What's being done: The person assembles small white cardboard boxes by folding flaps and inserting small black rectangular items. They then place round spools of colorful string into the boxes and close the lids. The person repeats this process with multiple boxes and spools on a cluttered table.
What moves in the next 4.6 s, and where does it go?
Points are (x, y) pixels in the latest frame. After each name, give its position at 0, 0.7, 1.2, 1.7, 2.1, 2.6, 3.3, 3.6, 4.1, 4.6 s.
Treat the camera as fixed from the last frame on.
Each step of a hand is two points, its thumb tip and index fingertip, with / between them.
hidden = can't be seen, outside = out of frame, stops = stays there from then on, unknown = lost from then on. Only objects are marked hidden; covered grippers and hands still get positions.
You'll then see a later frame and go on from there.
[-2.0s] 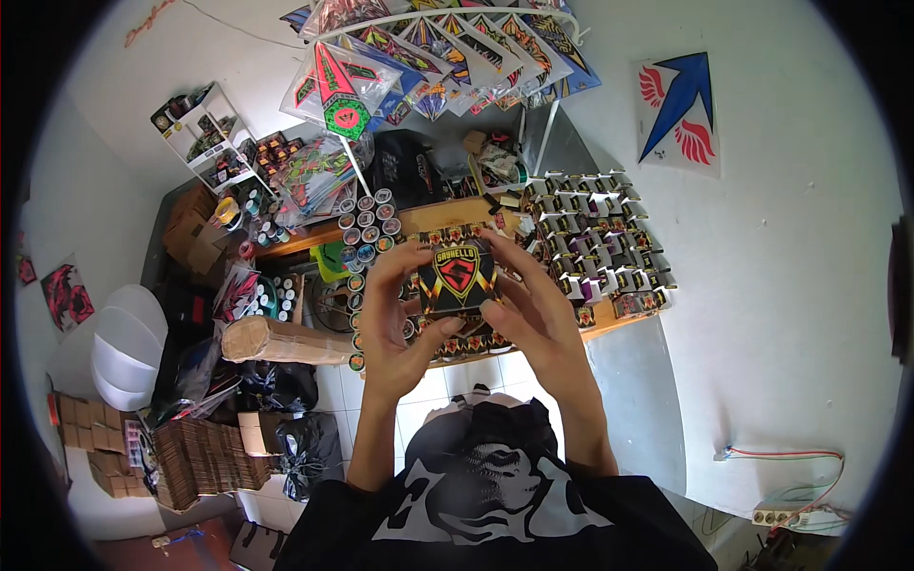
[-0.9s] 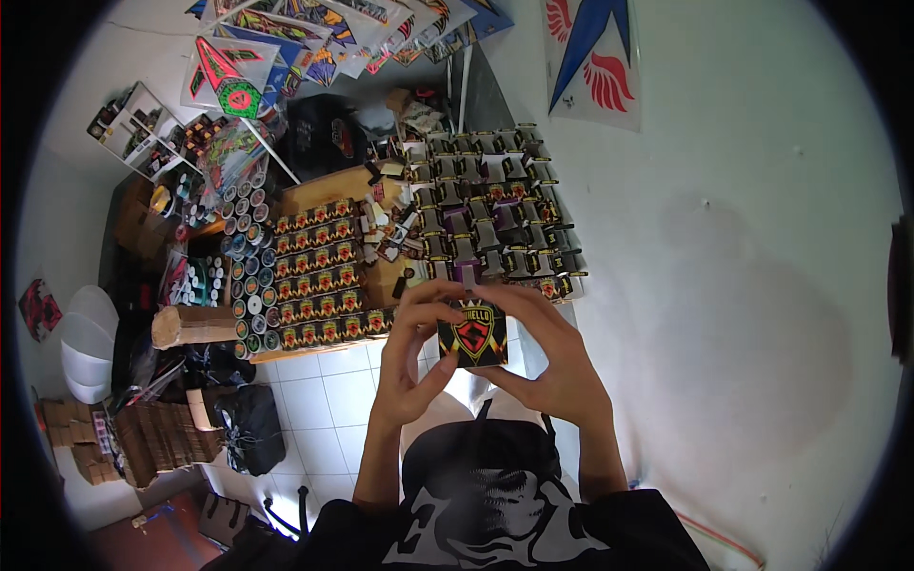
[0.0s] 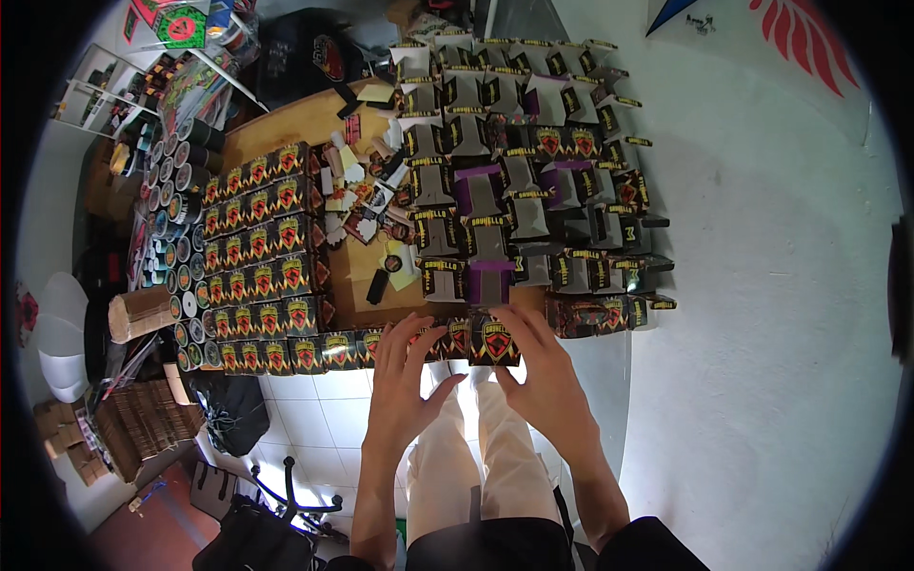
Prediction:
open cardboard box with purple flaps and white interior: (490, 281) (490, 281) (490, 281) (490, 281) (480, 284) (503, 361) outside outside outside outside
left hand: (456, 377)/(440, 330) (476, 372)/(468, 328) (471, 359)/(466, 324) (481, 358)/(468, 311) (487, 361)/(471, 310) (495, 476)/(419, 412) outside outside outside outside
right hand: (499, 371)/(493, 313) (509, 356)/(507, 309) (501, 351)/(517, 325) (505, 335)/(497, 307) (512, 326)/(508, 293) (597, 476)/(583, 425) unknown

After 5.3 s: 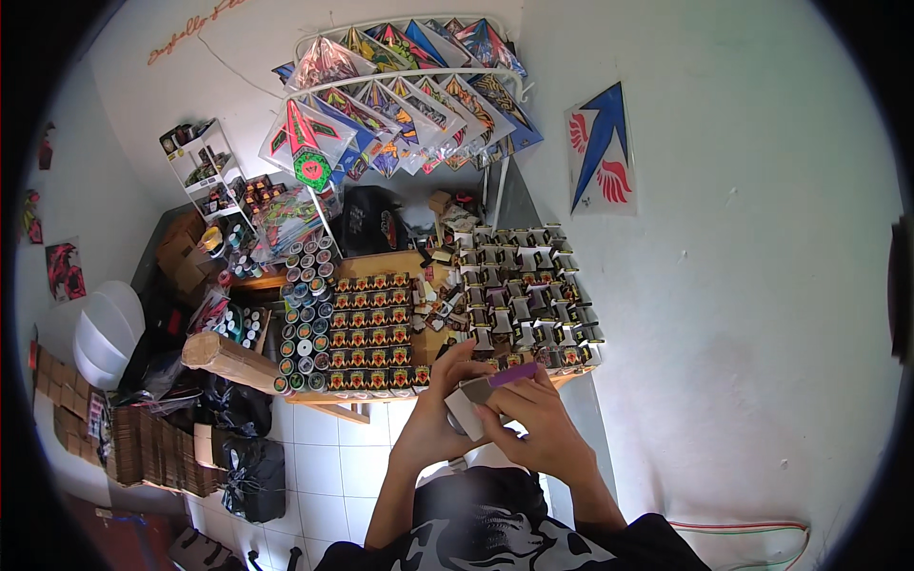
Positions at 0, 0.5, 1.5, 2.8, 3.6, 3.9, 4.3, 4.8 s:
open cardboard box with purple flaps and white interior: (481, 404) (487, 405) (490, 403) (507, 388) (491, 396) (488, 402) (495, 400) (497, 374)
left hand: (504, 430)/(473, 342) (512, 431)/(476, 336) (503, 438)/(493, 366) (516, 435)/(502, 337) (521, 432)/(483, 335) (505, 436)/(491, 353) (513, 434)/(498, 352) (511, 407)/(500, 326)
right hand: (475, 415)/(493, 415) (484, 418)/(497, 418) (477, 407)/(489, 408) (524, 377)/(523, 354) (509, 378)/(510, 373) (502, 379)/(504, 367) (506, 371)/(508, 362) (505, 347)/(507, 333)

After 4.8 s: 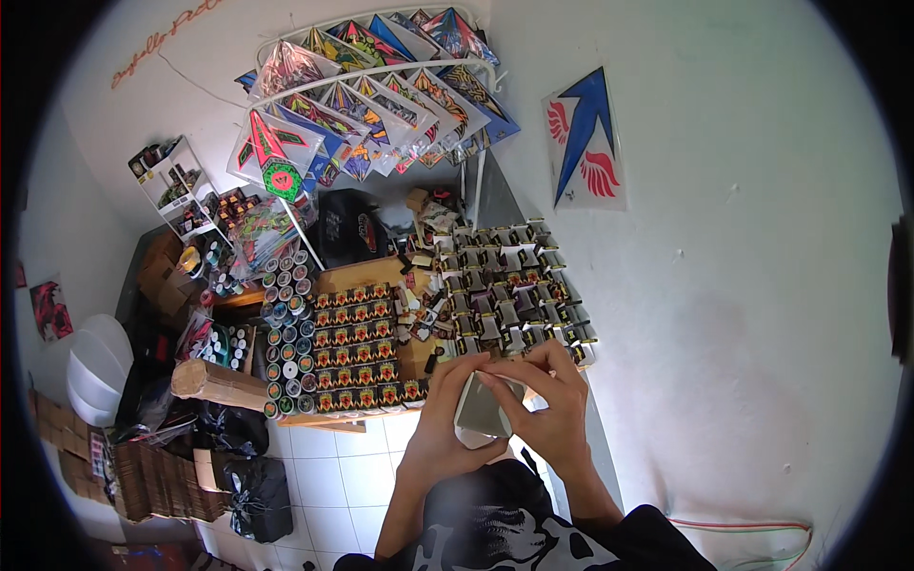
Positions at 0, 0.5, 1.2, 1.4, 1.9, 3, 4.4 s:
open cardboard box with purple flaps and white interior: (486, 407) (488, 332) (465, 314) (439, 316) (373, 319) (366, 328) (388, 335)
left hand: (504, 437)/(485, 357) (513, 366)/(485, 286) (490, 351)/(462, 276) (464, 350)/(438, 280) (406, 351)/(377, 283) (394, 356)/(372, 294) (408, 342)/(386, 318)
right hand: (493, 379)/(493, 366) (491, 306)/(491, 290) (465, 288)/(465, 274) (440, 290)/(440, 276) (392, 295)/(390, 285) (379, 305)/(377, 291) (421, 312)/(420, 292)

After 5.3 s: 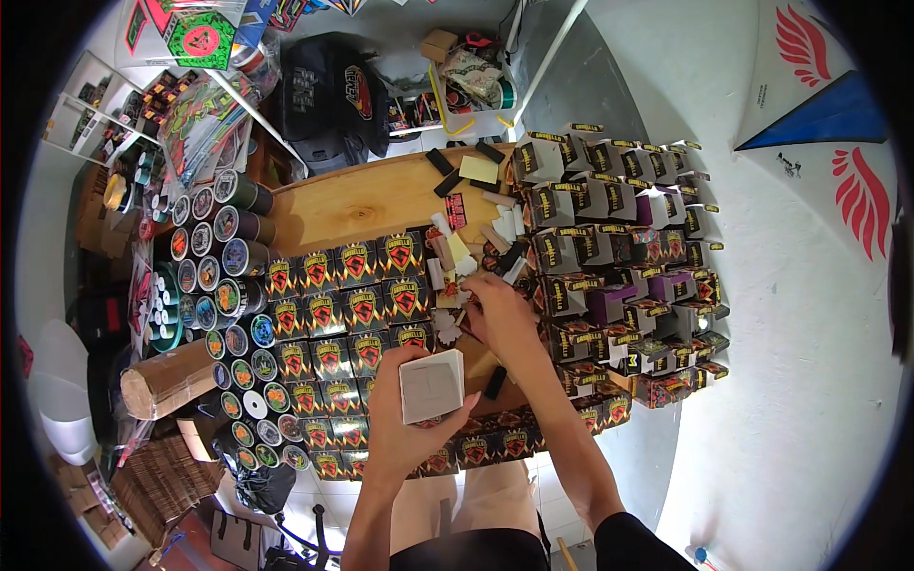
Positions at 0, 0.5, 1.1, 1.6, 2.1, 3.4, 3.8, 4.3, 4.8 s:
open cardboard box with purple flaps and white interior: (431, 387) (433, 390) (433, 389) (440, 393) (443, 395) (448, 363) (457, 368) (460, 378) (448, 373)
small black rectangular sticker: hidden hidden hidden (461, 276) (463, 279) (451, 338) hidden hidden hidden
left hand: (469, 399)/(428, 356) (472, 404)/(430, 358) (471, 402)/(429, 357) (479, 407)/(439, 362) (481, 409)/(441, 363) (484, 386)/(442, 326) (493, 395)/(456, 328) (495, 402)/(463, 341) (479, 389)/(445, 340)
right hand: (466, 303)/(467, 287) (445, 267)/(458, 254) (447, 283)/(461, 270) (457, 303)/(457, 269) (469, 287)/(471, 272) (471, 343)/(471, 337) (474, 340)/(450, 286) (482, 351)/(446, 295) (488, 327)/(478, 289)

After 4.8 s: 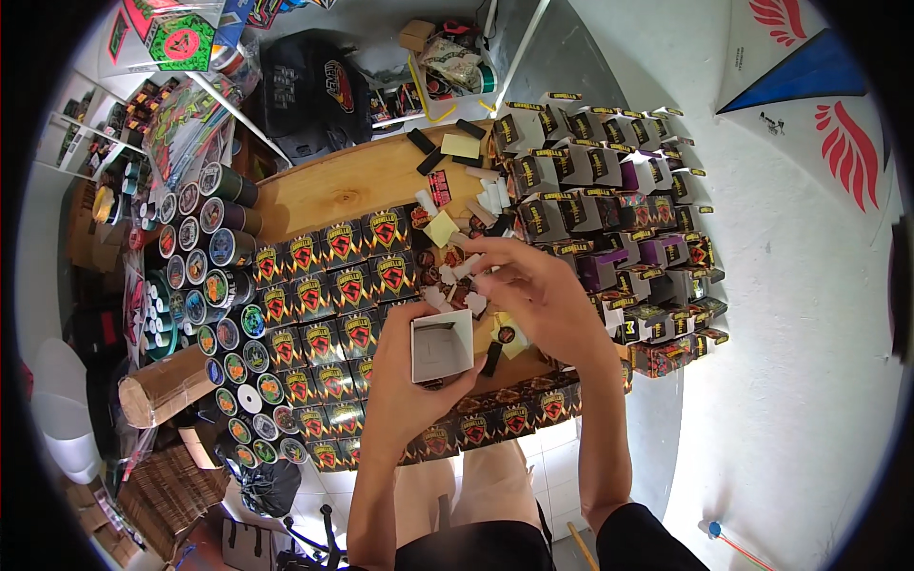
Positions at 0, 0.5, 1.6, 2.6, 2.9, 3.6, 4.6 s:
open cardboard box with purple flaps and white interior: (441, 347) (440, 351) (439, 339) (456, 346) (470, 353) (427, 357) (434, 375)
small black rectangular sticker: hidden (496, 260) (469, 272) (458, 318) hidden hidden hidden
left hand: (474, 363)/(436, 312) (470, 365)/(433, 318) (475, 356)/(435, 307) (486, 370)/(455, 306) (506, 378)/(474, 307) (459, 368)/(418, 325) (469, 390)/(427, 346)
right hand: (478, 296)/(466, 258) (499, 294)/(495, 273) (467, 283)/(470, 262) (469, 353)/(456, 325) (476, 323)/(444, 280) (451, 284)/(445, 264) (472, 299)/(473, 275)

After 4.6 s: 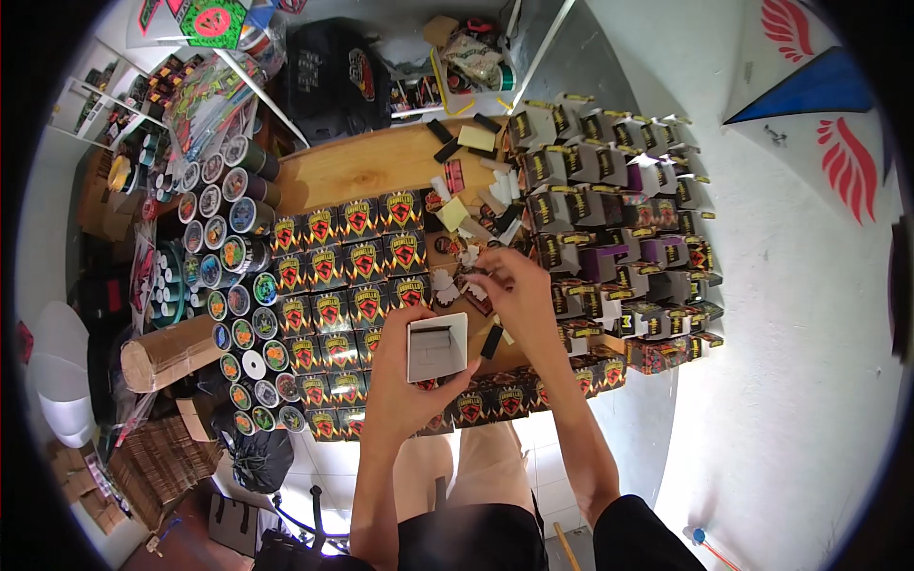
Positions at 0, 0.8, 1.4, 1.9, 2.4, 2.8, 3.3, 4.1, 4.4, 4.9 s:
open cardboard box with purple flaps and white interior: (436, 348) outside outside outside outside outside outside outside (152, 569) (132, 524)
round black and orange sticker: (477, 276) outside hidden outside outside outside outside outside outside (141, 535)
left hand: (467, 365)/(431, 319) outside/(549, 553) outside outside outside outside outside outside/(135, 559) outside/(128, 551) (164, 554)/(111, 498)

